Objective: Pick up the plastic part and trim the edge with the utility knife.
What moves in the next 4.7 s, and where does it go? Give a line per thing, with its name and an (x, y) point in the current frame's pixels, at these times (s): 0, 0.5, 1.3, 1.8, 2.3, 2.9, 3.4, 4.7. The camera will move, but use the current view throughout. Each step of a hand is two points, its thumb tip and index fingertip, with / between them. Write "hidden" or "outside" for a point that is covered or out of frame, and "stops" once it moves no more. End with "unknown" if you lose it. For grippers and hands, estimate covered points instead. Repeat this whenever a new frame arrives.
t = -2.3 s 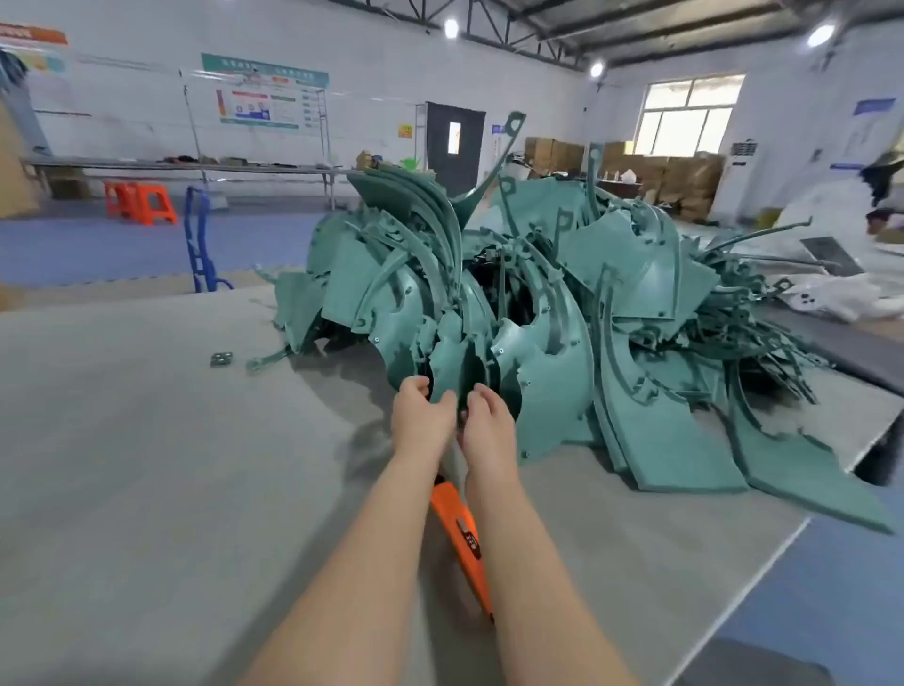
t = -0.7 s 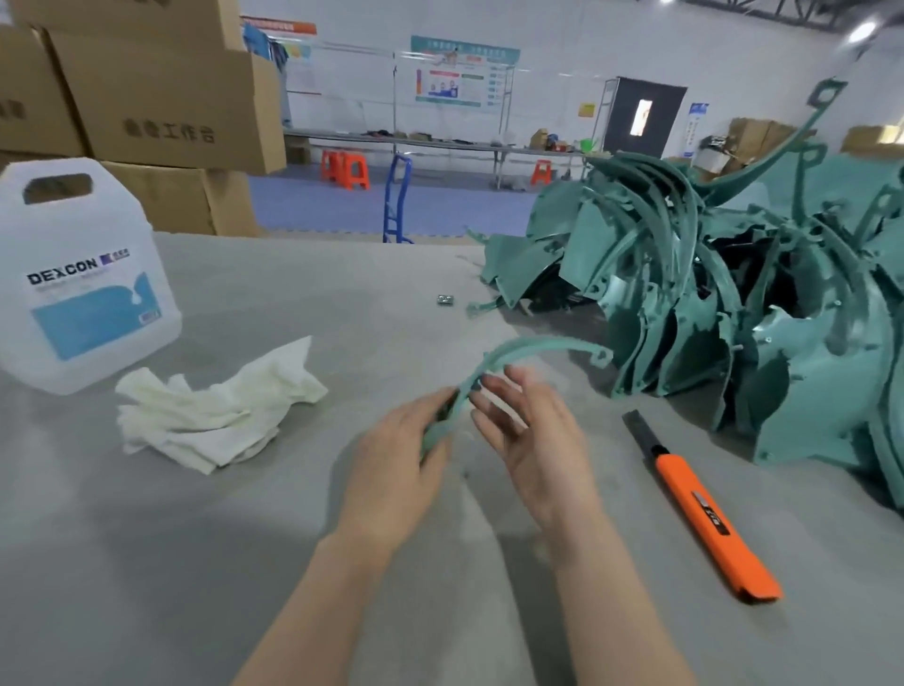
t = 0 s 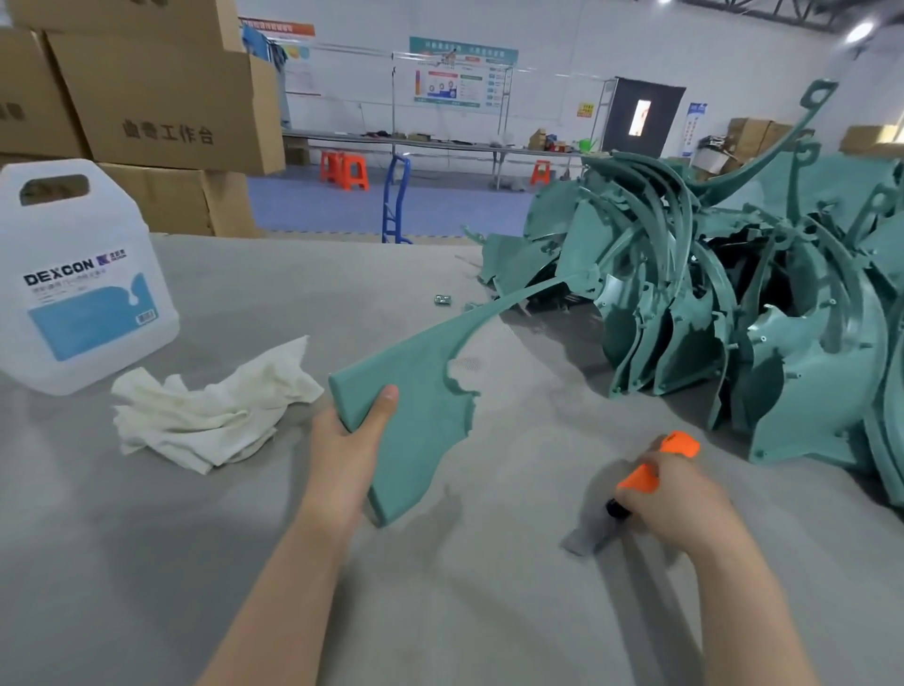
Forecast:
green curved plastic part: (417, 389) (403, 397) (408, 370) (412, 379) (417, 382) (418, 384) (416, 383) (424, 388)
orange utility knife: (636, 488) (563, 468) (520, 393) (526, 412) (512, 421) (484, 431) (472, 430) (557, 393)
left hand: (392, 385)/(399, 391) (377, 386)/(379, 389) (390, 387)/(386, 402) (394, 394)/(397, 401) (397, 399)/(402, 400) (400, 398)/(405, 398) (398, 396)/(402, 393) (404, 398)/(407, 408)
right hand: (621, 494)/(632, 464) (583, 468)/(549, 442) (516, 372)/(523, 330) (518, 391)/(523, 355) (504, 393)/(503, 359) (473, 398)/(467, 366) (462, 402)/(456, 366) (531, 372)/(535, 387)

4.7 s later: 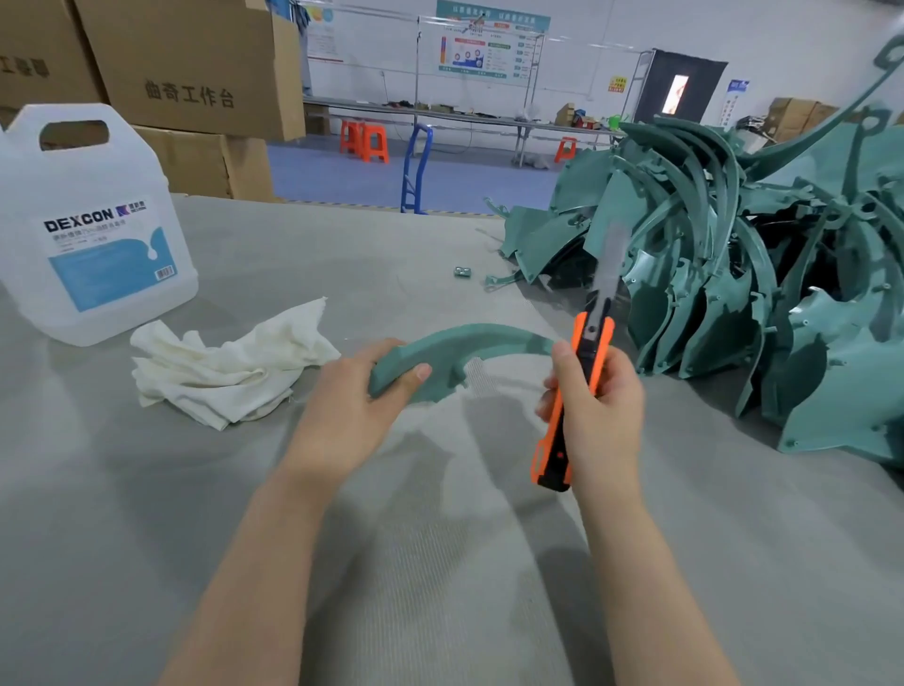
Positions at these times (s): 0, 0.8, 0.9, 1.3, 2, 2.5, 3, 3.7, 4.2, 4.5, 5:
green curved plastic part: (445, 354) (421, 329) (418, 316) (406, 318) (422, 348) (442, 351) (438, 350) (433, 351) (427, 350) (437, 353) (435, 353)
orange utility knife: (585, 365) (542, 370) (532, 370) (517, 384) (523, 399) (520, 397) (514, 401) (501, 406) (491, 406) (513, 394) (505, 401)
left hand: (424, 363)/(427, 373) (377, 332)/(339, 352) (400, 337)/(399, 350) (417, 334)/(438, 331) (437, 349)/(435, 352) (449, 359)/(451, 361) (442, 353)/(443, 360) stops
right hand: (557, 343)/(561, 359) (493, 377)/(502, 403) (484, 373)/(488, 395) (468, 374)/(471, 401) (524, 359)/(502, 387) (517, 357)/(506, 407) (509, 359)/(502, 411) (496, 366)/(486, 418) (488, 368)/(483, 420) (514, 355)/(498, 400) (503, 361)/(495, 411)

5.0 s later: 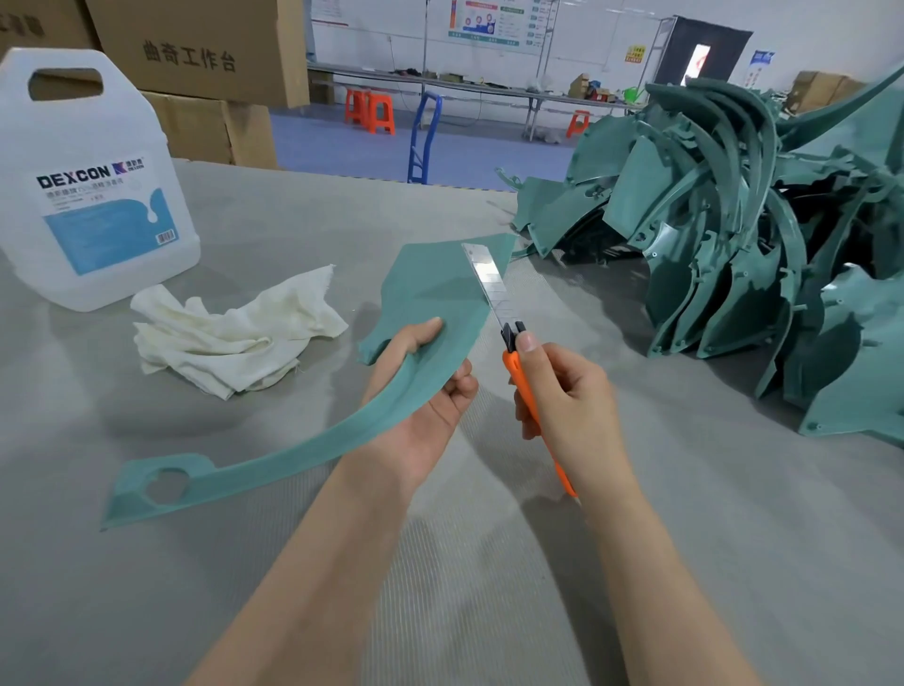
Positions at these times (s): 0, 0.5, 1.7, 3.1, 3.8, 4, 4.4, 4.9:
green curved plastic part: (449, 322) (443, 318) (448, 318) (477, 319) (454, 314) (449, 317) (449, 320) (438, 321)
orange utility knife: (521, 375) (510, 377) (527, 375) (572, 363) (588, 367) (543, 372) (524, 366) (506, 371)
left hand: (450, 323)/(451, 328) (444, 320)/(442, 328) (446, 320)/(444, 331) (480, 334)/(494, 324) (455, 322)/(450, 315) (452, 320)/(445, 308) (454, 319)/(454, 323) (440, 317)/(436, 326)
right hand: (520, 333)/(510, 385) (507, 339)/(507, 396) (527, 334)/(517, 383) (524, 335)/(516, 360) (573, 321)/(556, 367) (546, 321)/(536, 403) (521, 337)/(522, 399) (495, 352)/(515, 405)

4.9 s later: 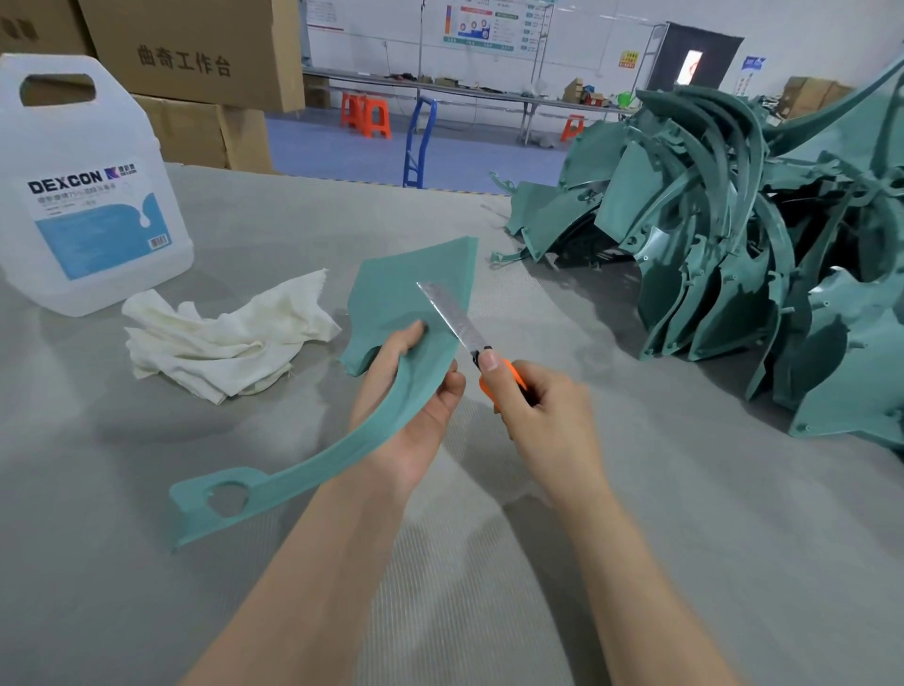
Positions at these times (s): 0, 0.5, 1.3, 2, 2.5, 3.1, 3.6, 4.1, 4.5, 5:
green curved plastic part: (429, 325) (439, 321) (426, 322) (435, 317) (430, 317) (396, 311) (382, 305) (382, 302) (443, 308) (433, 306)
orange utility knife: (497, 375) (519, 370) (490, 376) (504, 369) (495, 372) (459, 387) (445, 398) (495, 387) (536, 373) (541, 376)
left hand: (431, 321)/(428, 330) (442, 322)/(442, 329) (428, 317)/(428, 328) (443, 319)/(439, 326) (432, 314)/(432, 326) (394, 312)/(402, 331) (377, 308)/(397, 321) (388, 307)/(391, 309) (468, 325)/(484, 336) (444, 325)/(451, 359)
right hand: (486, 355)/(507, 408) (517, 333)/(526, 400) (479, 352)/(494, 408) (500, 342)/(496, 398) (488, 346)/(492, 406) (442, 377)/(483, 425) (424, 386)/(466, 434) (492, 334)/(469, 410) (484, 357)/(478, 376) (552, 326)/(539, 399)

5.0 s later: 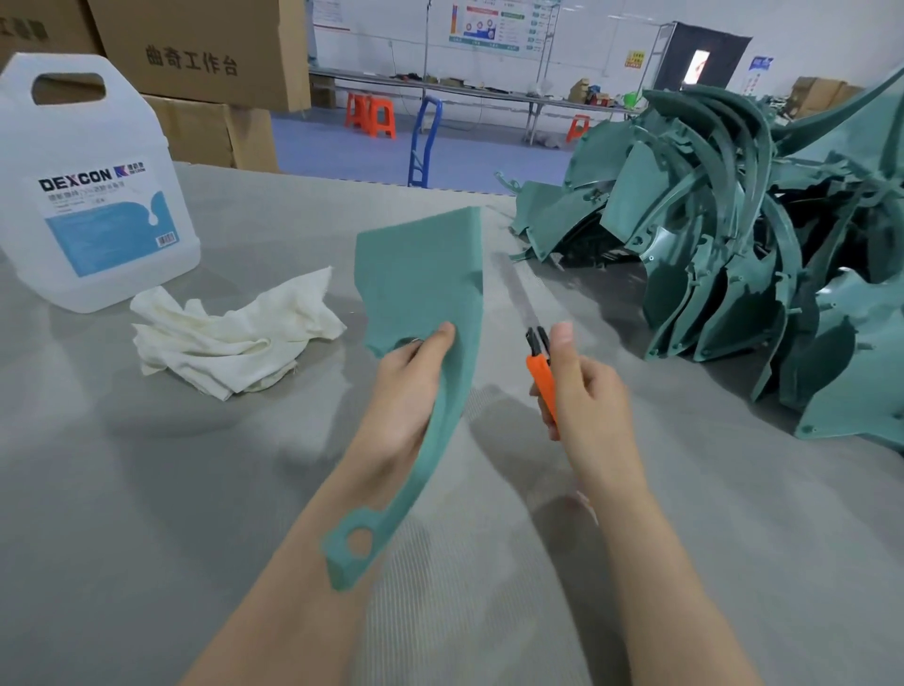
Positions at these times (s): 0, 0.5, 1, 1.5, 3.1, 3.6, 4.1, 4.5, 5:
green curved plastic part: (438, 304) (433, 313) (419, 310) (415, 305) hidden (374, 301) (362, 303) (357, 305) (416, 292)
orange utility knife: (545, 375) (514, 371) (496, 381) (489, 386) (452, 405) (445, 411) (435, 417) (425, 441) (555, 358)
left hand: (449, 323)/(455, 357) (447, 324)/(453, 342) (439, 327)/(425, 348) (433, 326)/(421, 349) unknown
right hand: (557, 325)/(543, 398) (499, 347)/(546, 410) (482, 366)/(517, 417) (474, 369)/(509, 420) (426, 395)/(476, 435) (427, 401)/(469, 440) (412, 404)/(457, 443) (405, 439)/(452, 468) (558, 305)/(530, 368)

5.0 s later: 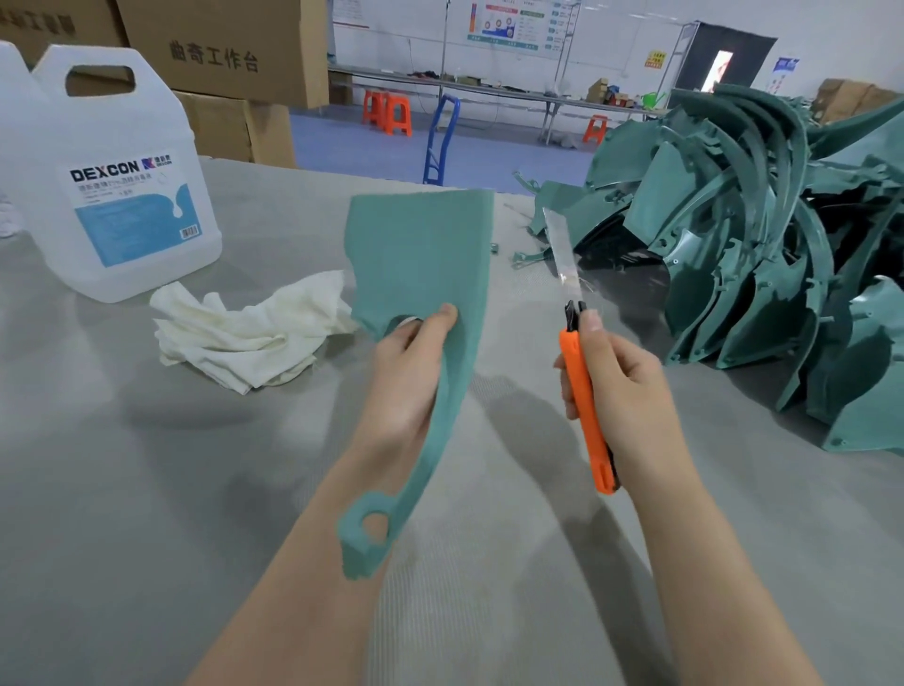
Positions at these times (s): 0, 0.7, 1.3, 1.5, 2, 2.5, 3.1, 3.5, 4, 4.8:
green curved plastic part: (441, 290) (534, 337) (480, 337) (485, 344) (489, 349) (483, 348) (479, 348) stops
orange utility knife: (581, 361) (650, 362) (608, 363) (606, 363) (612, 361) (598, 363) (573, 371) (550, 375) (595, 361) (564, 370)
left hand: (451, 308)/(450, 335) (538, 370)/(554, 361) (487, 324)/(486, 316) (493, 327)/(489, 322) (498, 336)/(497, 331) (494, 336)/(489, 331) (486, 333)/(483, 328) (478, 330)/(476, 328) (489, 332)/(488, 323) (487, 335)/(487, 323)
right hand: (586, 307)/(554, 371) (607, 328)/(610, 323) (619, 326)/(594, 389) (610, 331)/(605, 395) (611, 329)/(611, 393) (598, 334)/(596, 396) (569, 340)/(580, 403) (543, 351)/(556, 407) (596, 332)/(587, 388) (557, 339)/(564, 400)

